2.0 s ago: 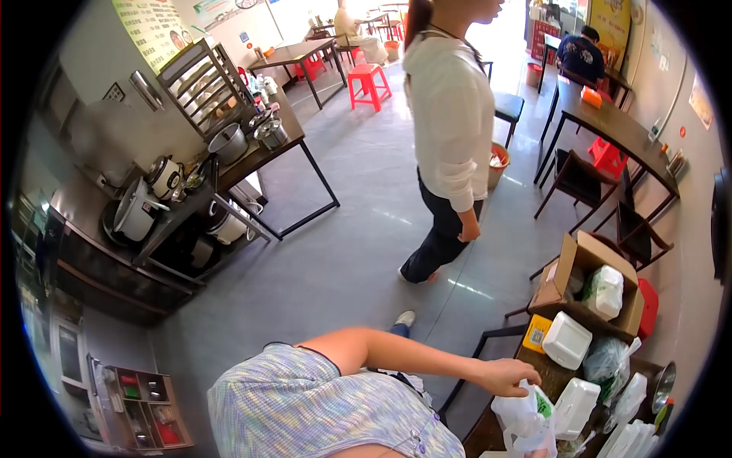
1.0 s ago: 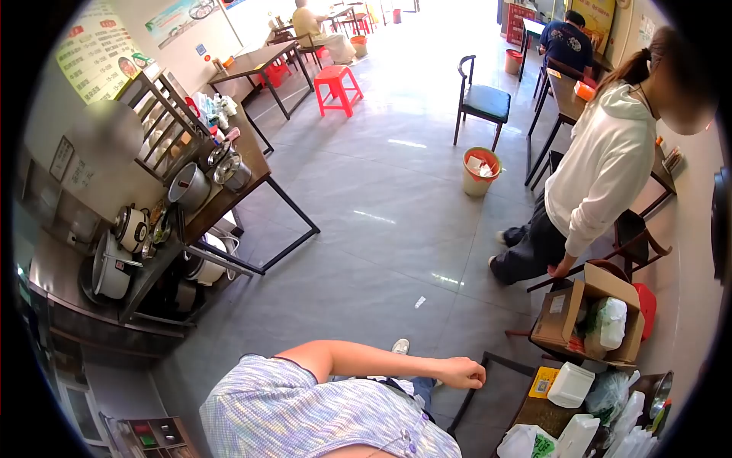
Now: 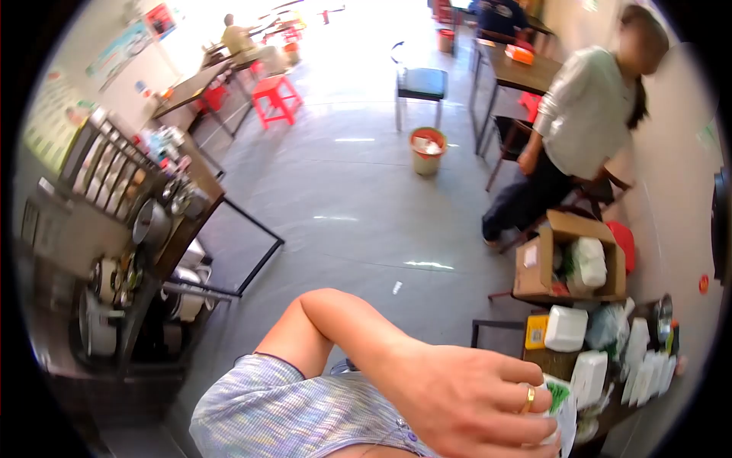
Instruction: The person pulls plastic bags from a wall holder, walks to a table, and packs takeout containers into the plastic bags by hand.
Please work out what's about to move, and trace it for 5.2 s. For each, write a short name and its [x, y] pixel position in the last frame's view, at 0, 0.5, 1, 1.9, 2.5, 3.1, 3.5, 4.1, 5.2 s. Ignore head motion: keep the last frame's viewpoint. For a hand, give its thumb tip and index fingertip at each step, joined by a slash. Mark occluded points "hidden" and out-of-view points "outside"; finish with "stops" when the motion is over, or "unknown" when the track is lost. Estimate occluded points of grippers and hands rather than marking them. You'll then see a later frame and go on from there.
white plastic bag with green print: [558, 410] [546, 411] [559, 421] [571, 416] [551, 423] [576, 446] [574, 445] [571, 433] [576, 440]
white foam takeout container: [537, 445] [537, 445] [537, 445] [537, 445] [537, 445] outside outside [552, 422] [583, 433]
left hand: [521, 442]/[547, 446] outside outside/[547, 455] [550, 425]/[567, 407] [569, 404]/[560, 402] [582, 429]/[592, 408] [572, 434]/[586, 414] [544, 442]/[561, 423] [570, 436]/[577, 409]
right hand: [550, 410]/[546, 407] [554, 447]/[554, 447] [561, 446]/[566, 444] [606, 442]/[609, 429] [554, 455]/[551, 456] outside outside [560, 425]/[556, 418] [601, 400]/[595, 399]

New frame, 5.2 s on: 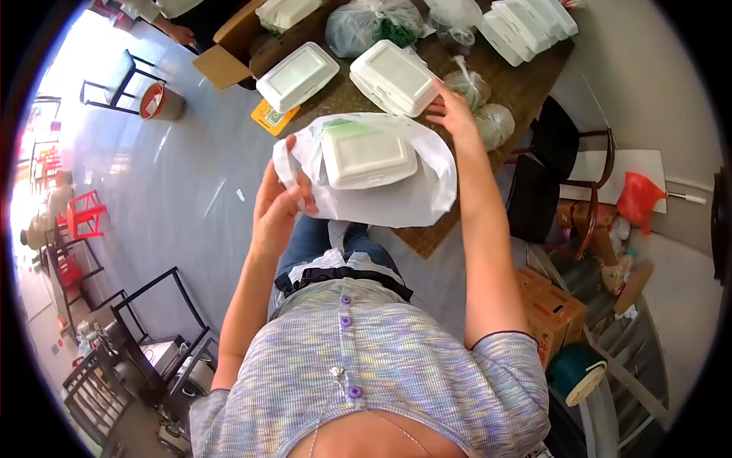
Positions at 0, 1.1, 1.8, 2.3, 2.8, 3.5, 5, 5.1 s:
white plastic bag with green print: [366, 172] [350, 141] [352, 164] [380, 154] [371, 157] [384, 148] [390, 164] [391, 159]
white foam takeout container: [395, 77] [328, 210] [362, 152] [370, 155] [373, 152] [375, 150] hidden hidden
left hand: [298, 191]/[294, 144] [265, 166]/[276, 139] [300, 176]/[306, 137] [320, 169]/[325, 131] [334, 171]/[318, 162] [326, 164]/[322, 152] [426, 134]/[437, 107] [411, 131]/[418, 115]
right hand: [437, 82]/[438, 88] [382, 171]/[364, 162] [398, 136]/[397, 122] [452, 151]/[462, 135] [405, 138]/[410, 130] [423, 141]/[439, 115] [424, 124]/[412, 124] [426, 120]/[414, 125]

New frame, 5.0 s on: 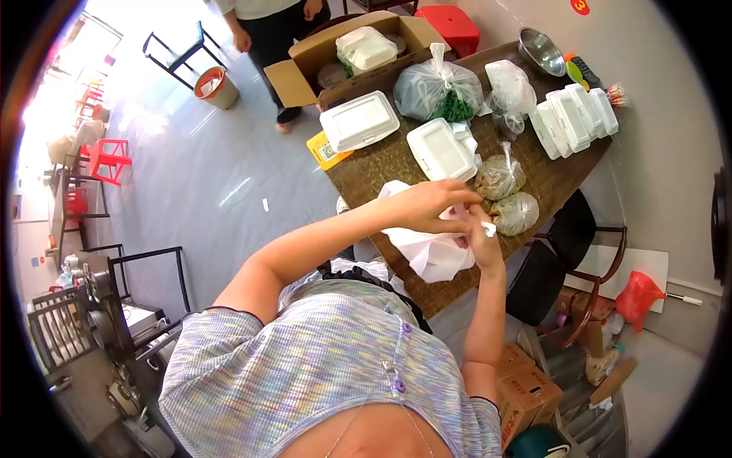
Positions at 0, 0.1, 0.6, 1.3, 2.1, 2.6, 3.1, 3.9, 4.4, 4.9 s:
white plastic bag with green print: [429, 238] [431, 234] [433, 236] [442, 234] [436, 231] [416, 228] [418, 234] [424, 233] stops
left hand: [467, 223]/[482, 203] [455, 216]/[464, 204] [452, 232]/[460, 226] [472, 205]/[466, 215] [448, 187]/[447, 196] [449, 240]/[454, 234] [444, 222]/[443, 217] [444, 233]/[449, 224] [446, 228]/[445, 223] [446, 219]/[455, 216]
right hand: [466, 211]/[455, 206] [469, 208]/[457, 209] [469, 225]/[458, 226] [471, 218]/[482, 226] [450, 271]/[454, 272] [441, 227]/[444, 216] [458, 217]/[450, 218] [447, 234]/[450, 230] [449, 229]/[455, 226] [453, 220]/[459, 220]

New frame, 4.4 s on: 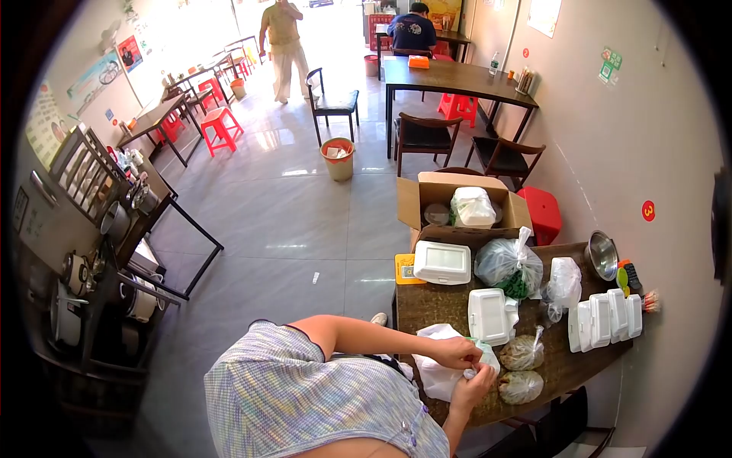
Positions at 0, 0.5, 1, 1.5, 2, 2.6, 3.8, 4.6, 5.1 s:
white plastic bag with green print: [452, 363] [452, 367] [449, 366] [454, 370] [455, 365] [452, 367] [439, 174] [437, 212] [437, 212]
left hand: [470, 367]/[470, 363] [473, 361]/[480, 361] [475, 365]/[477, 366] [475, 363]/[476, 360] [460, 385]/[473, 364] [462, 375]/[470, 363] [447, 162]/[453, 161] [446, 194]/[449, 194] [444, 197]/[450, 198]
right hand: [471, 368]/[477, 368] [478, 363]/[482, 365] [480, 369]/[482, 373] [466, 389]/[468, 396] [459, 390]/[462, 382] [462, 397]/[455, 395] [446, 204]/[448, 212] [444, 213]/[435, 223] [438, 215]/[435, 222]

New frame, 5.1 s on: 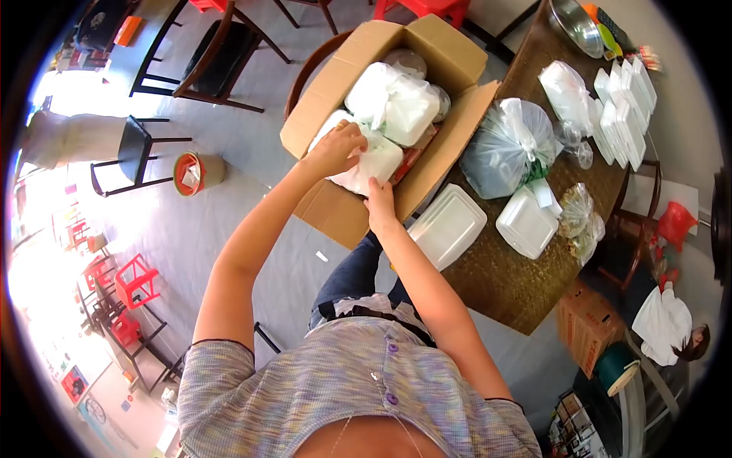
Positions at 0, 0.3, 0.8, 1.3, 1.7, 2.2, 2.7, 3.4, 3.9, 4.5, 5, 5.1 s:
white foam takeout container: [527, 222] [527, 222] [527, 222] [527, 222] [527, 224] [529, 223] [529, 220] [525, 218] [528, 240] [524, 265] [500, 281] [500, 280]
white foam takeout container: [447, 227] [447, 227] [447, 227] [447, 227] [444, 230] [443, 228] [440, 229] [457, 257] [504, 253] [539, 252] [514, 259] [514, 259]
left hand: [356, 159]/[364, 149] [378, 180]/[369, 137] [378, 170]/[362, 137] [424, 270]/[414, 267] [430, 256]/[422, 248] [438, 253]/[426, 239] [433, 252]/[423, 238] [424, 284]/[428, 271] [478, 283]/[477, 267] [533, 259]/[520, 239] [505, 256]/[493, 240] [503, 255]/[490, 238]
right hand: [372, 177]/[372, 176] [374, 183]/[377, 180] [505, 263]/[498, 256] [548, 245]/[545, 244] [548, 238]/[540, 230] [545, 238]/[539, 227] [548, 234]/[540, 224] [546, 237]/[540, 223] [548, 254]/[545, 237] [574, 258]/[557, 243] [544, 274]/[540, 247] [544, 274]/[538, 248]

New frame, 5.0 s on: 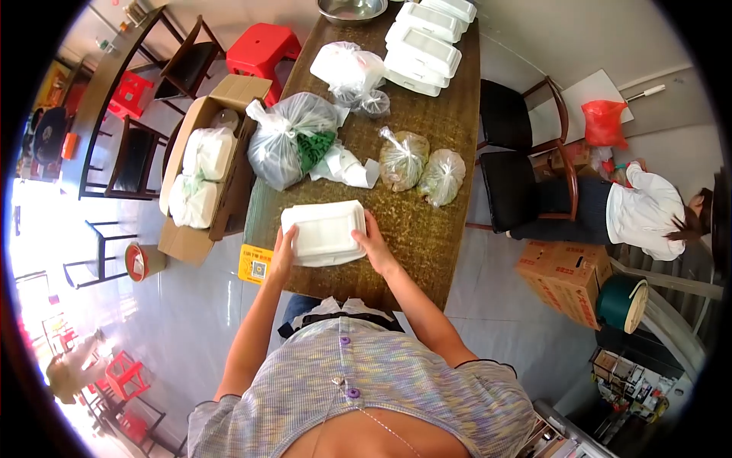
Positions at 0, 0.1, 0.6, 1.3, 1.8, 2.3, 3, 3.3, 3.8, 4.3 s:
white foam takeout container: [328, 258] [328, 258] [330, 241] [330, 241] hidden hidden hidden hidden hidden hidden
red plastic bag: hidden hidden hidden hidden hidden hidden hidden [626, 130] [652, 123] [571, 217]
left hand: [294, 226]/[295, 220] [293, 227]/[293, 220] [265, 225]/[279, 222] [504, 276]/[501, 274] [510, 220]/[508, 218] [527, 174]/[524, 175] [560, 188]/[558, 190] [563, 188]/[561, 189] [585, 175]/[581, 171] [566, 232]/[559, 225]
right hand: [357, 230]/[363, 209] [356, 229]/[363, 211] [405, 246]/[406, 239] [590, 290]/[587, 288] [619, 205]/[614, 203] [625, 139]/[623, 138] [611, 119]/[610, 116] [625, 122]/[624, 121] [647, 132]/[645, 130] [589, 227]/[573, 219]

